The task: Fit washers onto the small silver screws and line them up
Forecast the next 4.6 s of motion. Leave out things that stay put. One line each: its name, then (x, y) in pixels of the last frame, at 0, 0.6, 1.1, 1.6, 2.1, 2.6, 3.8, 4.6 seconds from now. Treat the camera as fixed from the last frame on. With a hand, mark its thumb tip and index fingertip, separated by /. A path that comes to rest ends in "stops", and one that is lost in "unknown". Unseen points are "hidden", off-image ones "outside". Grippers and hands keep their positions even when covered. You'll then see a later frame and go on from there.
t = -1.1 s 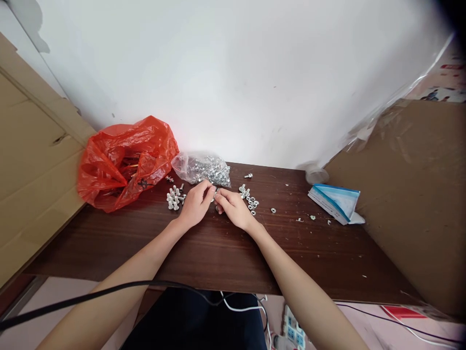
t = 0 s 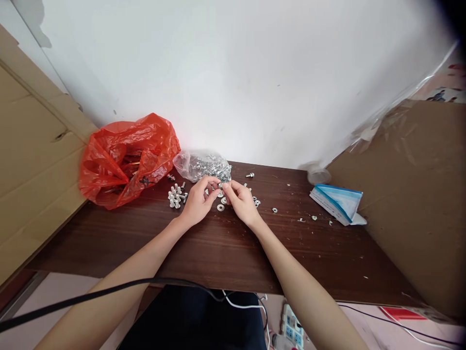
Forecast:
small silver screw with washer: (220, 185) (256, 173) (250, 189) hidden hidden hidden hidden hidden
left hand: (218, 190)/(220, 184) (219, 195)/(227, 195) (221, 201)/(229, 203) (225, 205)/(226, 203) (224, 206)/(223, 203) (205, 191)/(214, 187) (199, 196)/(208, 192) (204, 193)/(217, 189)
right hand: (222, 184)/(225, 196) (261, 171)/(256, 180) (255, 187)/(252, 186) (246, 184)/(242, 184) (243, 205)/(242, 203) (243, 205)/(244, 204) (249, 205)/(242, 203) (247, 202)/(241, 202)

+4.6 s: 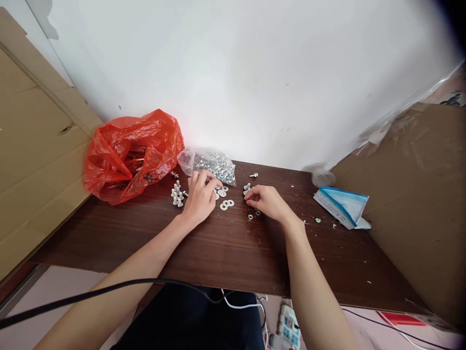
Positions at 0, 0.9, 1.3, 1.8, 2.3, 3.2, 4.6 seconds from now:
left hand: (207, 191)/(220, 187) (210, 203)/(228, 202) (207, 199)/(224, 192) (213, 200)/(225, 187) (228, 207)/(234, 185) (223, 200)/(222, 174) (222, 199)/(226, 180)
right hand: (250, 201)/(244, 201) (252, 202)/(245, 199) (253, 203)/(245, 200) (246, 204)/(248, 203) (230, 195)/(227, 196) (229, 197)/(226, 198) (225, 197)/(228, 198)

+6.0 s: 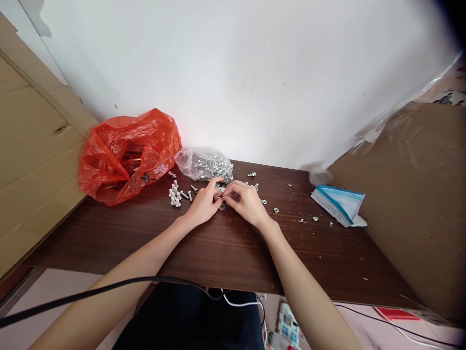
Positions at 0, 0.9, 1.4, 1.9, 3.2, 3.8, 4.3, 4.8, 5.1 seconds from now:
flat silver washer: (222, 196) (225, 190) (226, 188) (226, 188) (223, 190) (223, 192) hidden hidden hidden
left hand: (220, 200)/(226, 181) (220, 191)/(227, 186) (223, 191)/(224, 183) (225, 188)/(220, 187) (221, 192)/(215, 188) (220, 190)/(214, 188) (223, 191)/(217, 188) (227, 197)/(228, 194) (228, 194)/(228, 195)
right hand: (227, 196)/(225, 198) (227, 191)/(227, 193) (226, 191)/(229, 193) (226, 190)/(228, 192) (223, 193)/(223, 191) (224, 194)/(221, 192) (223, 190)/(224, 196) (227, 188)/(233, 202) (227, 187)/(234, 201)

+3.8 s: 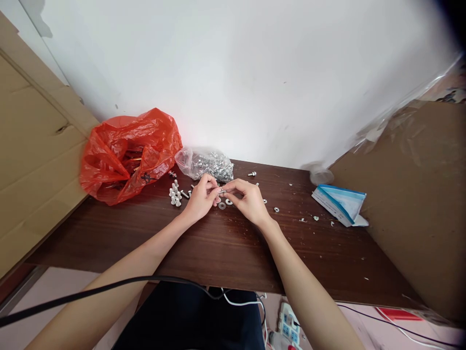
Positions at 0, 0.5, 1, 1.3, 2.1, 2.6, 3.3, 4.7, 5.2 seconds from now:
left hand: (221, 189)/(214, 187) (223, 190)/(217, 187) (227, 197)/(228, 194) (228, 194)/(228, 195) (226, 193)/(228, 192) stops
right hand: (224, 193)/(221, 192) (223, 189)/(224, 195) (227, 187)/(233, 201) (227, 187)/(234, 201) (225, 191)/(231, 200) (226, 189)/(232, 199) (225, 190)/(231, 199) (225, 192)/(229, 199) (224, 192)/(230, 203)

